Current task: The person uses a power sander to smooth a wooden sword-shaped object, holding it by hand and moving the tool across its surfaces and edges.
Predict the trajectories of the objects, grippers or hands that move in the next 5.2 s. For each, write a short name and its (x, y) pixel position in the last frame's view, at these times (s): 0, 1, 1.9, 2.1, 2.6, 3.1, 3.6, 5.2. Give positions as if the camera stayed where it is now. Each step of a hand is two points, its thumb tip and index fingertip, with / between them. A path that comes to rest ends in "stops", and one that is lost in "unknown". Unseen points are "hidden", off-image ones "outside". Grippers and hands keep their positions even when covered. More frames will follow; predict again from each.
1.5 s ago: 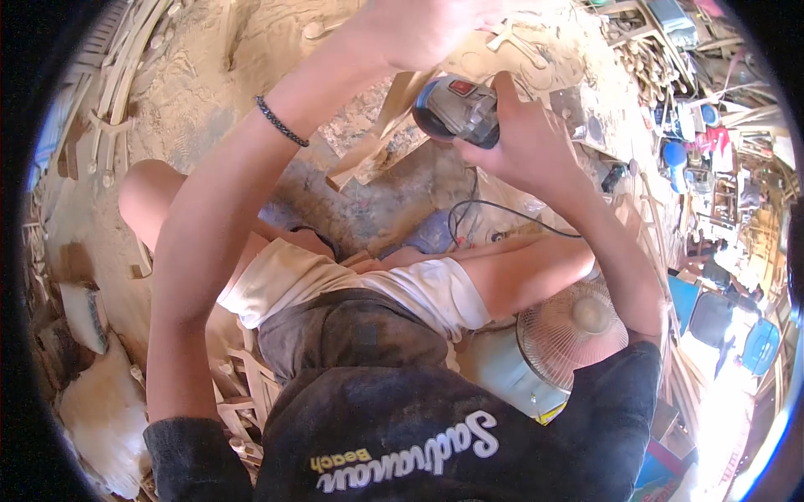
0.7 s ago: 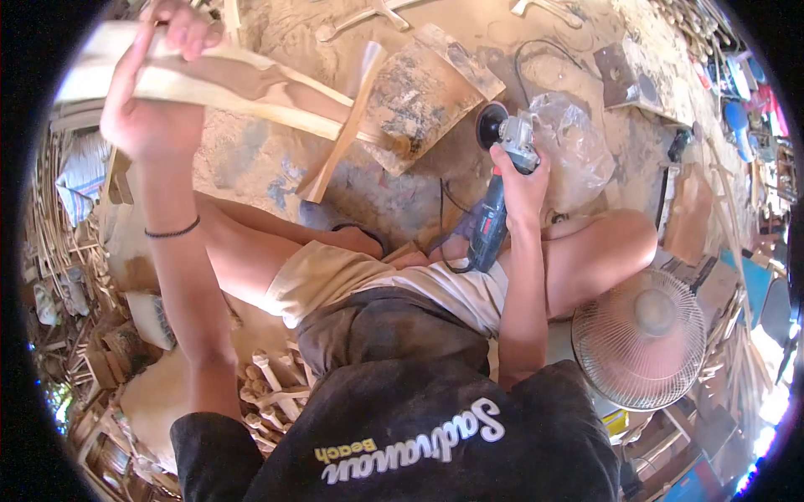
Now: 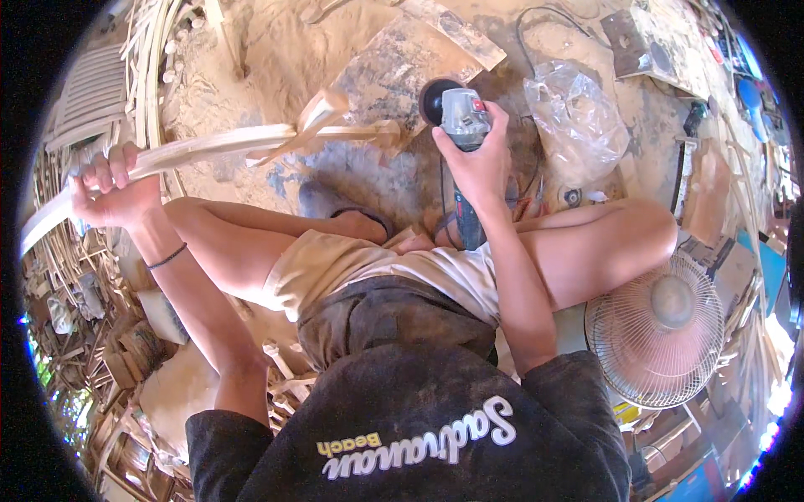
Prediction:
wooden sword with crossguard and round pommel: (239, 141) (241, 121) (217, 113) (224, 152) (269, 143) (243, 147) (194, 195) (264, 156)
blue and silver angle grinder sander: (464, 161) (451, 170) (469, 160) (472, 156) (490, 154) (487, 147) (462, 151) (503, 156)
left hand: (77, 186)/(89, 191) (69, 140)/(83, 147) (130, 118)/(133, 127) (158, 161)/(167, 158) (268, 119)/(245, 108) (324, 114)/(315, 95) (270, 158)/(260, 135) (414, 121)/(393, 91)
right hand: (438, 132)/(486, 107) (422, 141)/(468, 119) (451, 124)/(502, 118) (455, 114)/(504, 112) (476, 110)/(519, 113) (469, 114)/(515, 108) (443, 120)/(473, 99) (532, 110)/(514, 105)

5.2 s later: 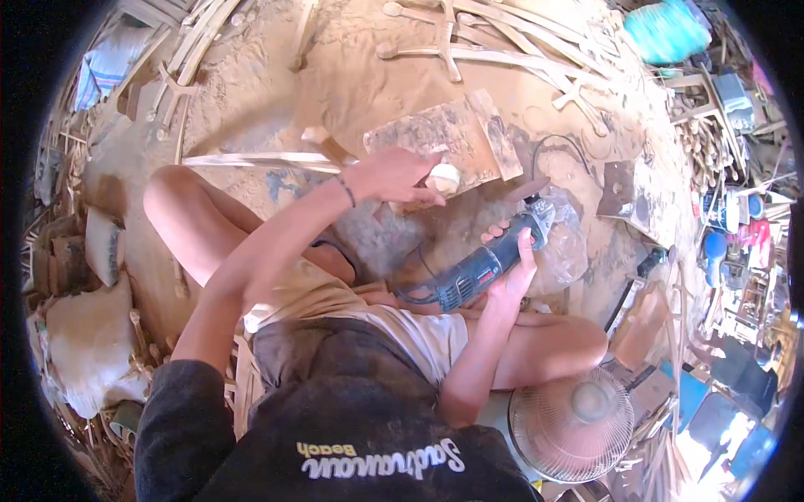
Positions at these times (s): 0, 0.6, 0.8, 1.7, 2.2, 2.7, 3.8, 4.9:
wooden sword with crossguard and round pommel: (299, 161) (305, 165) (288, 164) (318, 107) (322, 105) (265, 72) (274, 57) (259, 63)
blue and silver angle grinder sander: (492, 257) (498, 259) (485, 251) (449, 247) (452, 250) (475, 258) (477, 258) (505, 227)
left hand: (441, 202)/(433, 167) (281, 157)/(287, 159) (271, 148)/(274, 148) (290, 119)/(277, 105) (278, 114)/(271, 97) (257, 40)/(254, 46) (216, 3)/(224, 9) (228, 10)/(232, 20)
right hand: (531, 231)/(517, 221) (540, 229)/(513, 223) (527, 219)/(502, 217) (437, 223)/(481, 213) (442, 224)/(484, 218) (480, 221)/(507, 223) (482, 223)/(489, 222) (528, 244)/(499, 231)

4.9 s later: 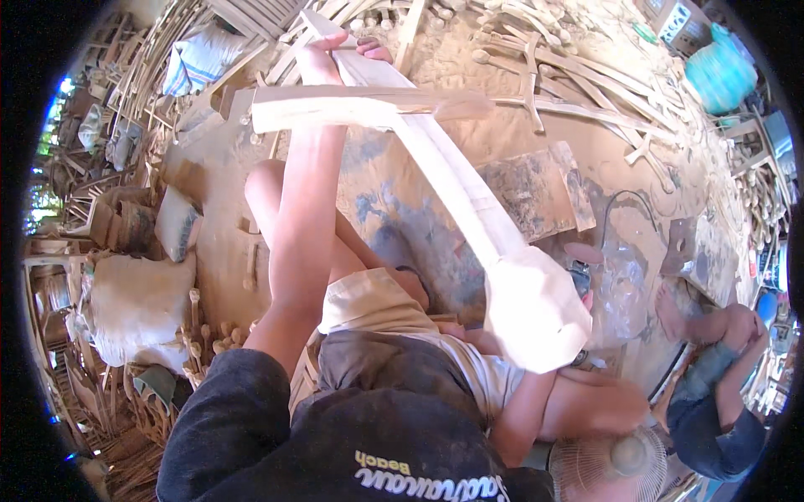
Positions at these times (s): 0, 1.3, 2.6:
wooden sword with crossguard and round pommel: (383, 90) (385, 102) (617, 213)
blue and silver angle grinder sander: (578, 276) (550, 277) (615, 332)
left hand: (356, 36)/(358, 46) (319, 43)/(357, 41) (519, 363)/(573, 293)
right hand: (597, 293)/(572, 279) (513, 278)/(515, 279) (545, 288)/(545, 295)

